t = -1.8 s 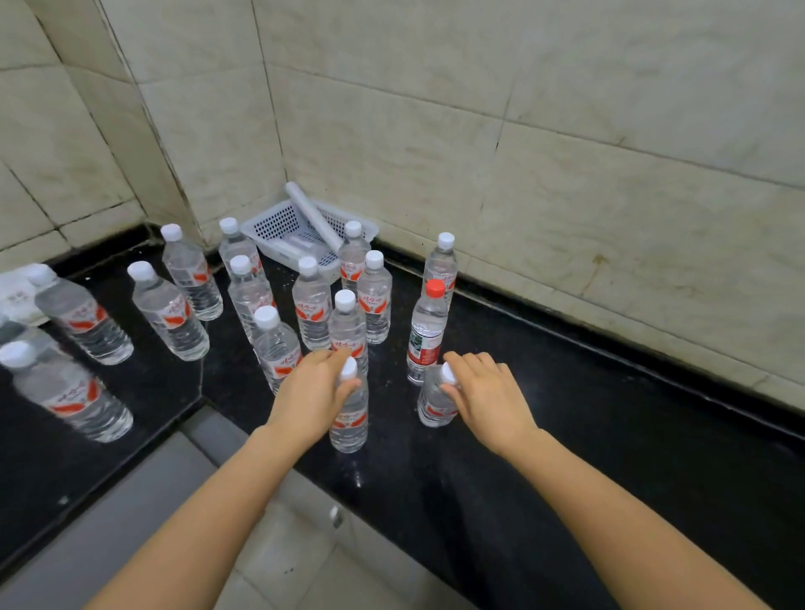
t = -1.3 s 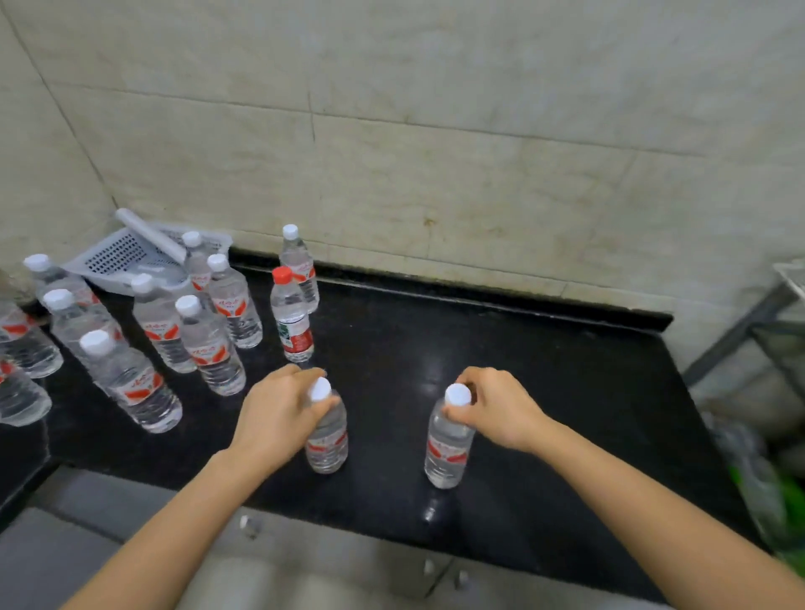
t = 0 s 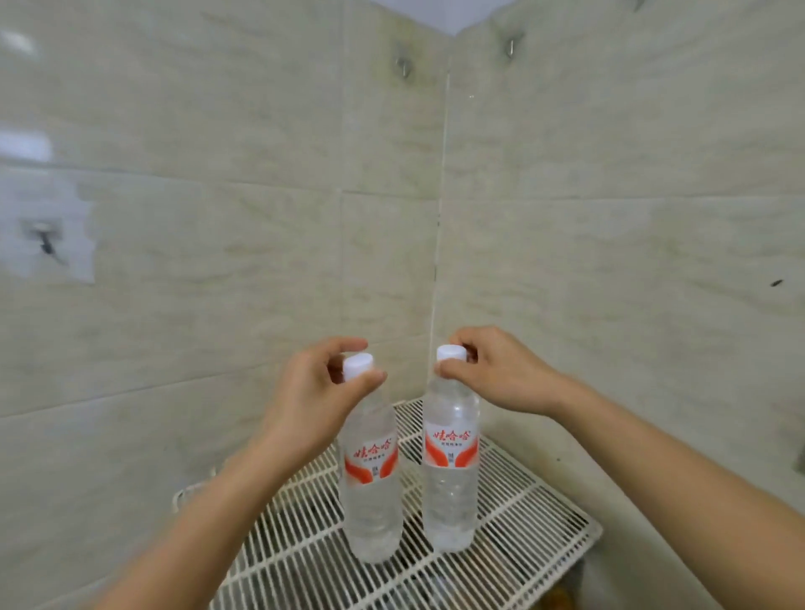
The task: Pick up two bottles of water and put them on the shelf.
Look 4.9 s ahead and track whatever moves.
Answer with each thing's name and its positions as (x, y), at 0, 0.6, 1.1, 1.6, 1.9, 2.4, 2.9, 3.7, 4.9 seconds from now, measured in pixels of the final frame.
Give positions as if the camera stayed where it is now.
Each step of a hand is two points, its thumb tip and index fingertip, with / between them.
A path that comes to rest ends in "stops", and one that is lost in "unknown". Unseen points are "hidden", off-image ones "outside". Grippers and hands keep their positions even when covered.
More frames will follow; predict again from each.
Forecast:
white-capped water bottle: (371, 463) (404, 377) stops
white-capped water bottle: (450, 453) (435, 368) (433, 364) (436, 365) (435, 364) (433, 372) stops
left hand: (384, 372)/(369, 346) (414, 325)/(402, 313) (412, 320)/(407, 325) (421, 321)/(409, 312) (415, 323)/(402, 307) (314, 424)/(307, 406) outside unknown
right hand: (435, 365)/(458, 372) (431, 333)/(439, 331) (427, 328)/(430, 325) (431, 325)/(431, 323) (439, 335)/(439, 308) (373, 438)/(374, 403) outside unknown

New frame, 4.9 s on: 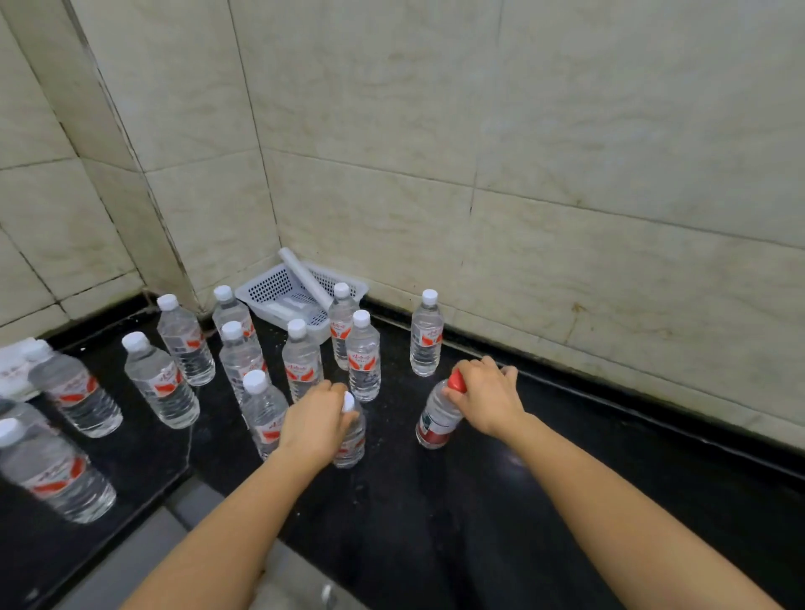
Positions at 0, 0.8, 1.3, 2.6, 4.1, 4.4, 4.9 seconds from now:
white-capped water bottle: (348, 431) outside hidden outside outside stops
red-capped water bottle: (441, 411) outside hidden outside outside stops
left hand: (358, 402)/(348, 386) outside unknown
right hand: (444, 383)/(454, 382) outside unknown

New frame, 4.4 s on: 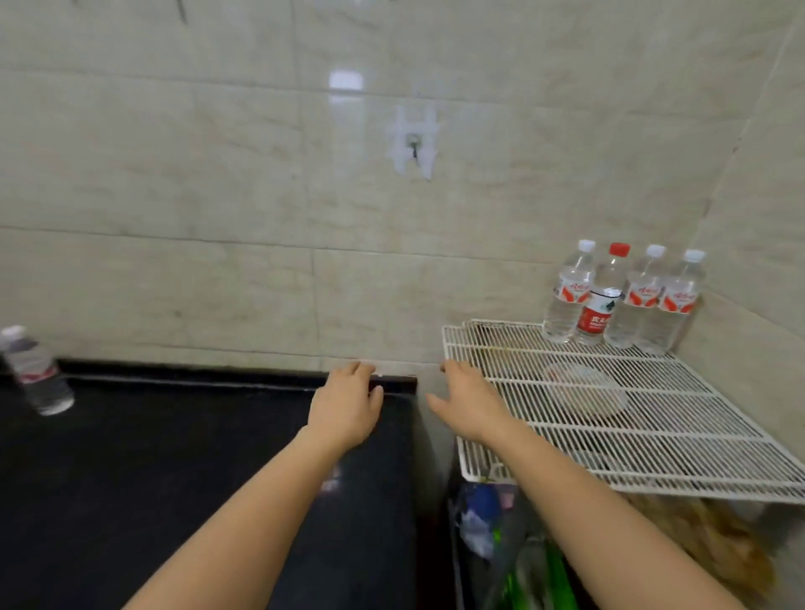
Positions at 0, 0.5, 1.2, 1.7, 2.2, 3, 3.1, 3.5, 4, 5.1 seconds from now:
white-capped water bottle: hidden outside outside outside outside outside outside (37, 518) (392, 482) (646, 315)
white-capped water bottle: outside outside outside outside outside outside outside (132, 547) (494, 526) (703, 331)
left hand: (380, 382)/(372, 362) outside outside outside outside outside outside (28, 463)/(27, 460) (420, 387)/(419, 354) (678, 265)/(669, 248)
right hand: (428, 392)/(442, 370) (63, 513)/(99, 464) outside outside outside outside outside (84, 503)/(97, 497) (483, 434)/(498, 435) (723, 287)/(731, 287)

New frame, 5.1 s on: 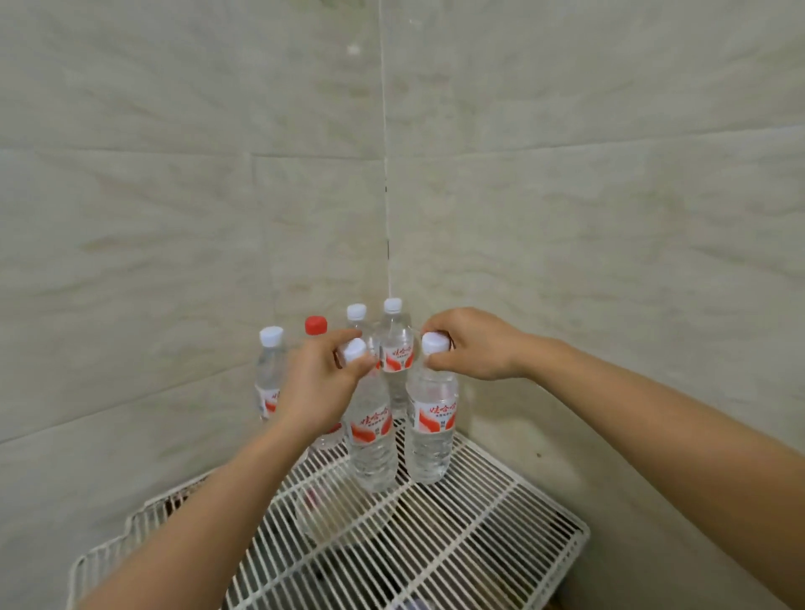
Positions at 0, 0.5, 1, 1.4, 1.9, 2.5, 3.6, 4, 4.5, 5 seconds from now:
white-capped water bottle: (369, 420) (383, 398) (393, 393) (395, 395) (399, 397) (395, 387) stops
white-capped water bottle: (431, 411) (424, 389) (428, 381) (431, 381) (433, 382) (430, 374) stops
left hand: (373, 349)/(359, 324) (394, 330)/(383, 310) (406, 322)/(392, 311) (409, 324)/(394, 315) (416, 330)/(402, 313) (354, 386)/(354, 363) unknown
right hand: (428, 358)/(435, 352) (421, 339)/(415, 332) (425, 334)/(421, 329) (427, 337)/(422, 330) (427, 338)/(417, 319) (417, 381)/(415, 346) unknown

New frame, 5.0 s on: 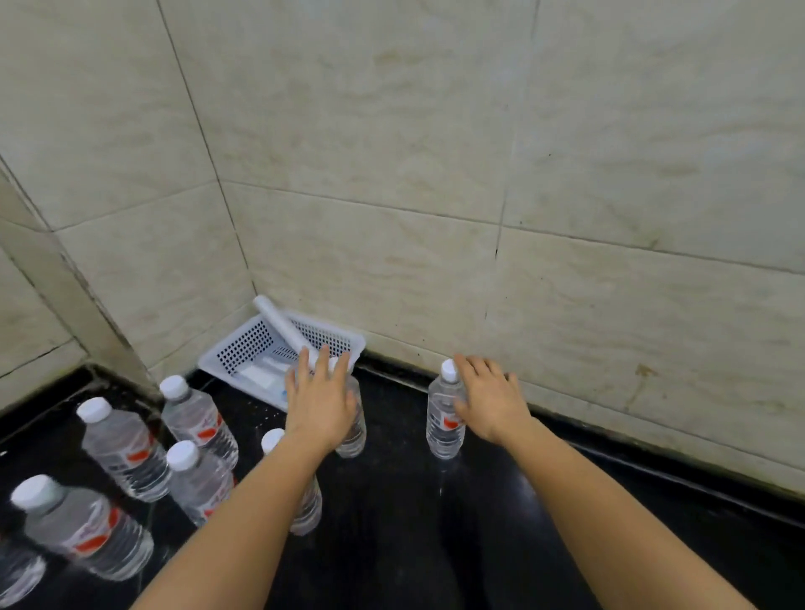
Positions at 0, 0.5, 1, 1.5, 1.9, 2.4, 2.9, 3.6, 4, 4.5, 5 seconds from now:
white-capped water bottle: (350, 415) (340, 410) (368, 443) outside hidden hidden hidden hidden hidden hidden hidden
white-capped water bottle: (447, 411) (447, 411) (505, 487) outside hidden hidden hidden hidden hidden hidden hidden
left hand: (352, 384)/(344, 346) (336, 376)/(337, 363) (385, 417)/(376, 417) outside unknown
right hand: (456, 393)/(456, 352) (459, 404)/(444, 352) (510, 457)/(530, 448) outside unknown

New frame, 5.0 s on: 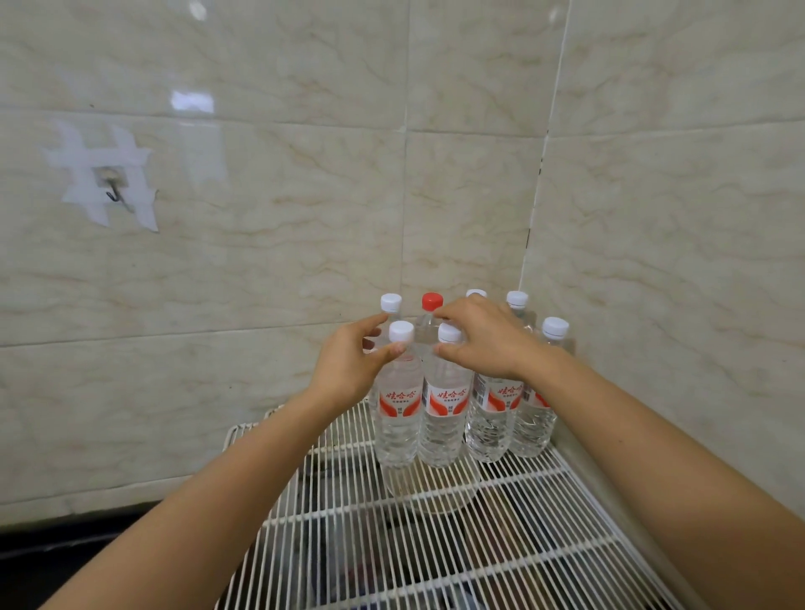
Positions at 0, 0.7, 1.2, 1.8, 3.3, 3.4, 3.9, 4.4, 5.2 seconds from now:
white-capped water bottle: (445, 397) (423, 412) stops
left hand: (404, 340)/(386, 305) outside unknown
right hand: (432, 343)/(436, 330) outside unknown

